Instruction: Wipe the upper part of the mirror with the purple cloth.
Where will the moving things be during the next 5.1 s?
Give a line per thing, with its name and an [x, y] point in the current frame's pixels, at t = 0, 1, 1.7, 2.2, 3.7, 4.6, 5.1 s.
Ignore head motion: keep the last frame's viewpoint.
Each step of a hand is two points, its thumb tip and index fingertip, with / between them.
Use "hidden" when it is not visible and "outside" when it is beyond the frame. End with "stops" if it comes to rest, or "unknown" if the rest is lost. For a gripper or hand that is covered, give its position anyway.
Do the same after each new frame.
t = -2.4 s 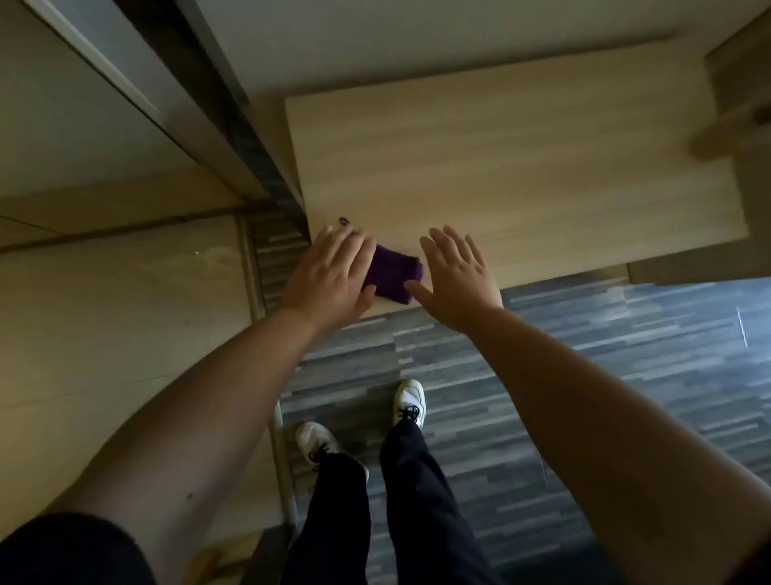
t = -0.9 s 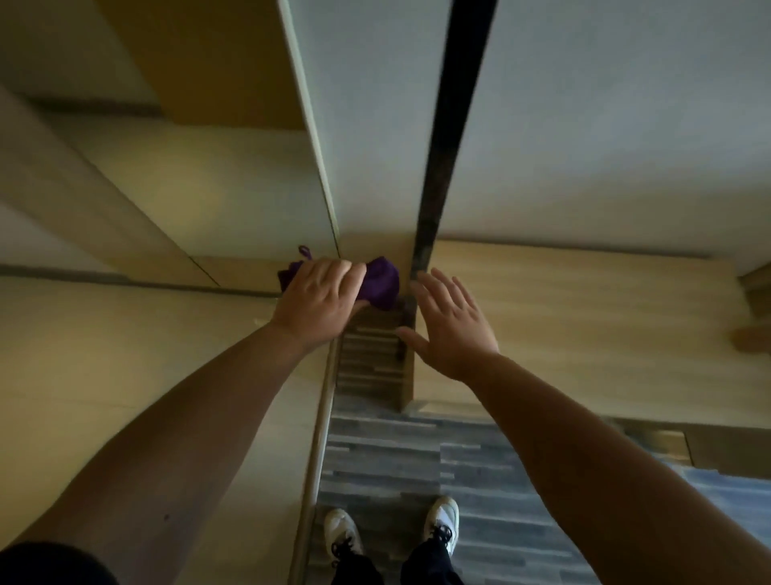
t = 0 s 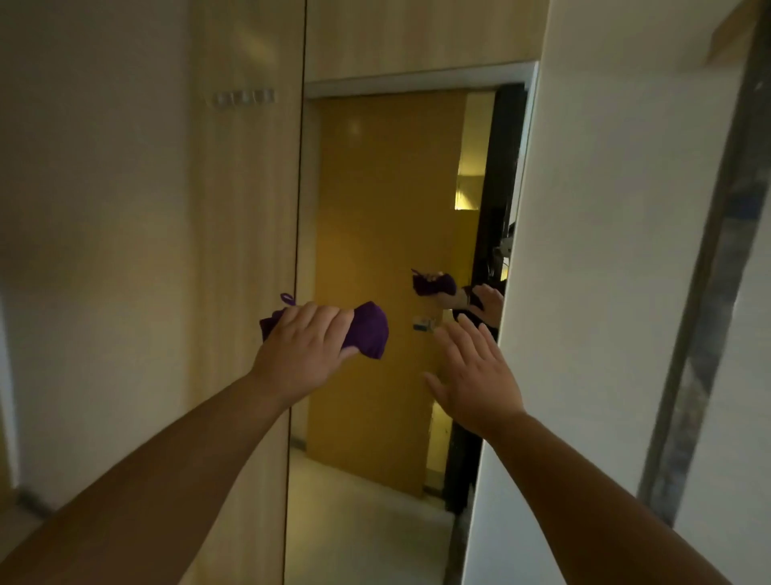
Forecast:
purple cloth: [335, 328] [328, 206] [336, 168] [336, 90] [345, 111] [364, 212] [367, 212]
left hand: [353, 344]/[339, 310] [340, 212]/[327, 190] [347, 173]/[339, 152] [347, 93]/[341, 68] [352, 111]/[350, 91] [379, 224]/[378, 195] [379, 218]/[378, 197]
right hand: [423, 371]/[441, 338] [398, 207]/[410, 182] [397, 175]/[415, 147] [398, 176]/[416, 148] [427, 178]/[442, 153] [429, 177]/[442, 153] [463, 173]/[479, 148]

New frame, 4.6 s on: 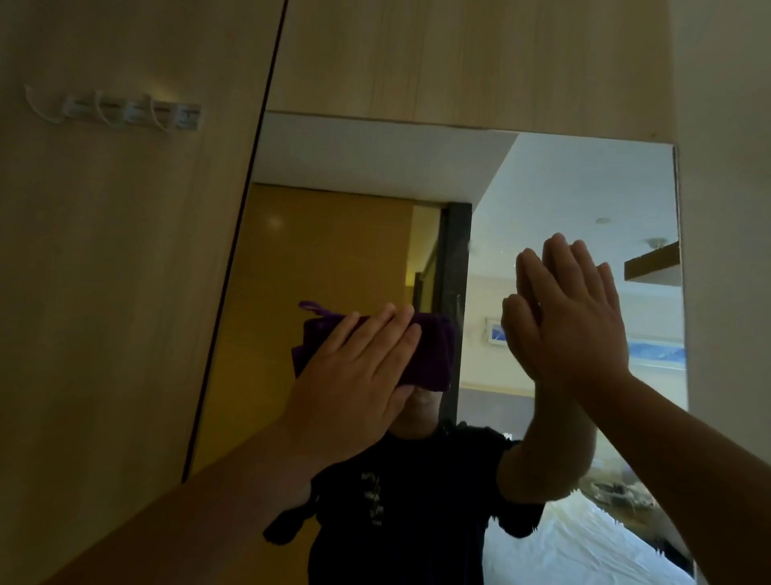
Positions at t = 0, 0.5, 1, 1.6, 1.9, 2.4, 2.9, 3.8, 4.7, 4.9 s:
purple cloth: [376, 350] [381, 350] [486, 124] [461, 327] [458, 363] [512, 231] [551, 213] [595, 288] [635, 300] [630, 424]
left hand: [410, 378]/[407, 319] [402, 362]/[410, 322] [516, 132]/[518, 91] [500, 359]/[495, 301] [491, 397]/[494, 341] [531, 240]/[533, 203] [583, 237]/[581, 194] [608, 307]/[630, 261] [671, 336]/[671, 283] [677, 466]/[661, 407]
right hand: [517, 294]/[527, 256] [589, 295]/[597, 256] [587, 298]/[594, 258] [598, 311]/[595, 277] [618, 322]/[629, 278] [629, 320]/[627, 279] [632, 321]/[628, 279] [706, 319]/[721, 278] [711, 319]/[714, 279] [710, 321]/[714, 280]

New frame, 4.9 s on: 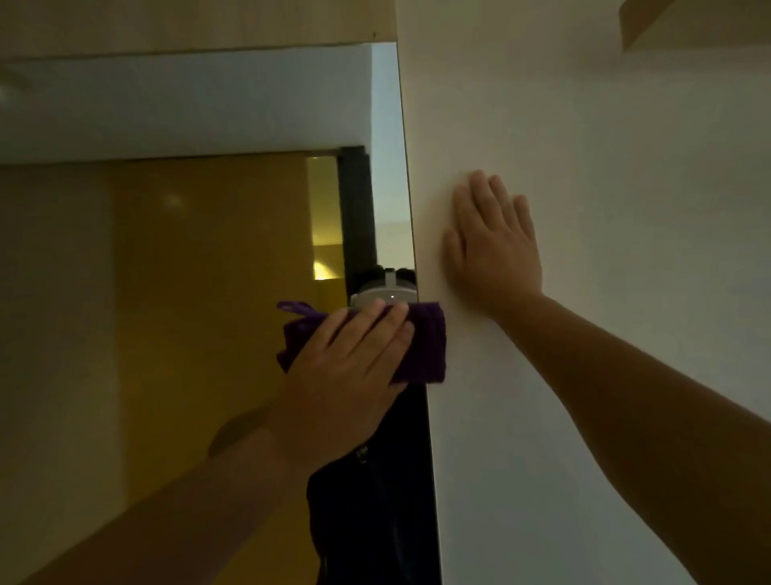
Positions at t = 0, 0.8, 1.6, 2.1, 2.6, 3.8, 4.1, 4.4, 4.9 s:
purple cloth: [366, 343] [108, 500] outside [2, 449] outside [125, 559] outside outside [192, 273]
left hand: [403, 372]/[400, 321] [127, 502]/[134, 462] outside [39, 483]/[36, 418] outside outside/[160, 528] outside outside [221, 297]/[221, 246]
right hand: [453, 227]/[465, 185] [236, 343]/[279, 293] [160, 452]/[196, 388] [160, 453]/[196, 386] [152, 455]/[192, 388] [233, 438]/[264, 374] [233, 442]/[257, 377] [321, 444]/[349, 383] [324, 444]/[345, 384]

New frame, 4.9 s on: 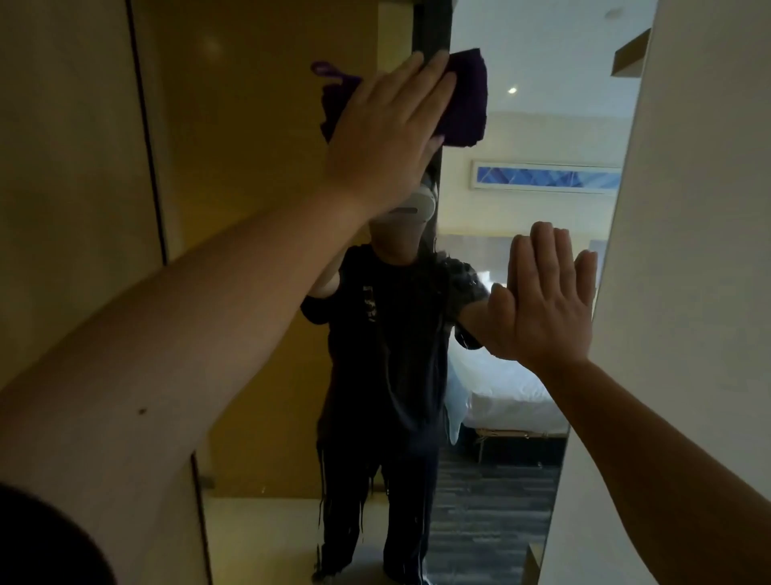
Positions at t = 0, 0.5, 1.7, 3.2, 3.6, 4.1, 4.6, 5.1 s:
purple cloth: [407, 103] [392, 405] [484, 209] [546, 278] [527, 468] [510, 446] [329, 481] [154, 502]
left hand: [437, 132]/[439, 75] [410, 427]/[428, 394] [515, 239]/[517, 187] [577, 307]/[587, 258] [538, 488]/[560, 457] [522, 462]/[540, 440] [335, 486]/[362, 458] [161, 514]/[199, 470]
right hand: [504, 284]/[530, 235] [504, 283]/[532, 234] [539, 301]/[560, 254] [619, 278]/[654, 237] [620, 280]/[649, 238] [620, 282]/[649, 238] [492, 430]/[517, 371] [347, 492]/[363, 429]

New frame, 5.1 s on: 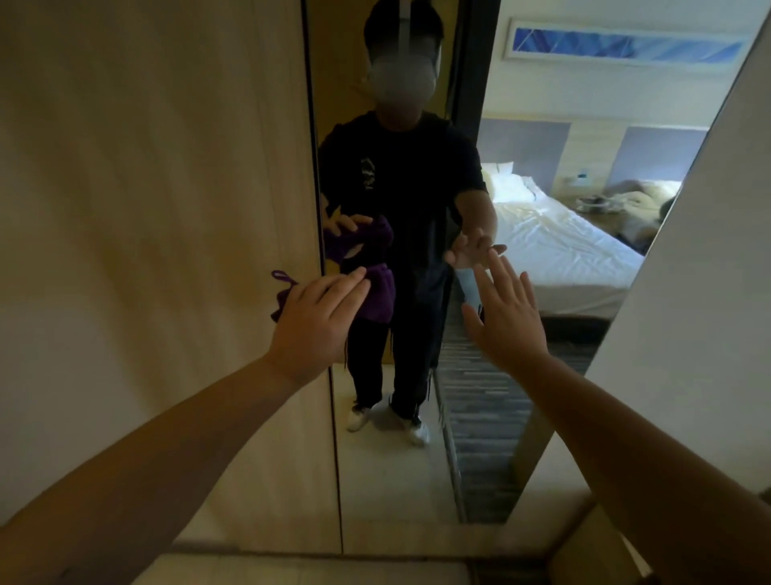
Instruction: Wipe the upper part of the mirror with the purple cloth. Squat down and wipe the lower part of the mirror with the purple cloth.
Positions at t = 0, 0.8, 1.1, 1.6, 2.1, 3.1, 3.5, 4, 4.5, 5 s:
purple cloth: [340, 297] [352, 259] [367, 303] [380, 227] [359, 302] [413, 268] [443, 253] [431, 367] [439, 349] [517, 220]
left hand: [357, 299]/[360, 281] [371, 267]/[361, 233] [387, 313]/[383, 277] [395, 235]/[402, 203] [379, 319]/[378, 287] [424, 278]/[428, 249] [464, 272]/[466, 237] [445, 382]/[452, 359] [446, 351]/[457, 340] [535, 238]/[547, 201]
right hand: [466, 305]/[477, 259] [470, 288]/[494, 250] [452, 303]/[482, 265] [452, 298]/[483, 265] [452, 303]/[479, 266] [502, 317]/[524, 280] [501, 316]/[522, 281] [522, 330]/[544, 298] [559, 327]/[583, 298] [559, 327]/[582, 295]

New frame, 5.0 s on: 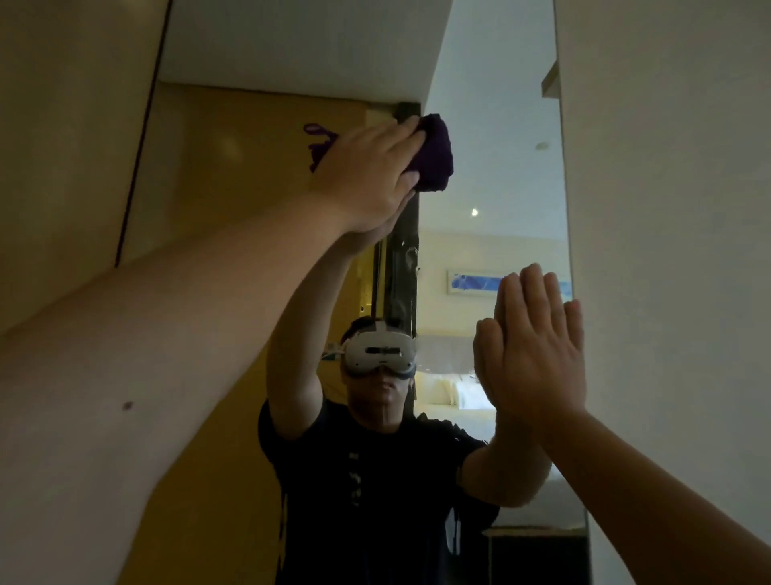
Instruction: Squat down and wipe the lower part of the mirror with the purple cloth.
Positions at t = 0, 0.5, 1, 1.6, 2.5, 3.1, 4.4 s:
purple cloth: [387, 154] [390, 350] [395, 479] [471, 171] [498, 315] [538, 318] outside
left hand: [413, 171]/[417, 134] [419, 382]/[425, 332] [412, 504]/[435, 462] [502, 185]/[498, 154] [507, 331]/[522, 298] [576, 354]/[578, 307] outside/[259, 562]
right hand: [493, 317]/[512, 276] [507, 317]/[510, 280] [528, 346]/[535, 302] [529, 346]/[539, 302] [613, 386]/[634, 348] [616, 385]/[632, 344] [445, 484]/[470, 422]

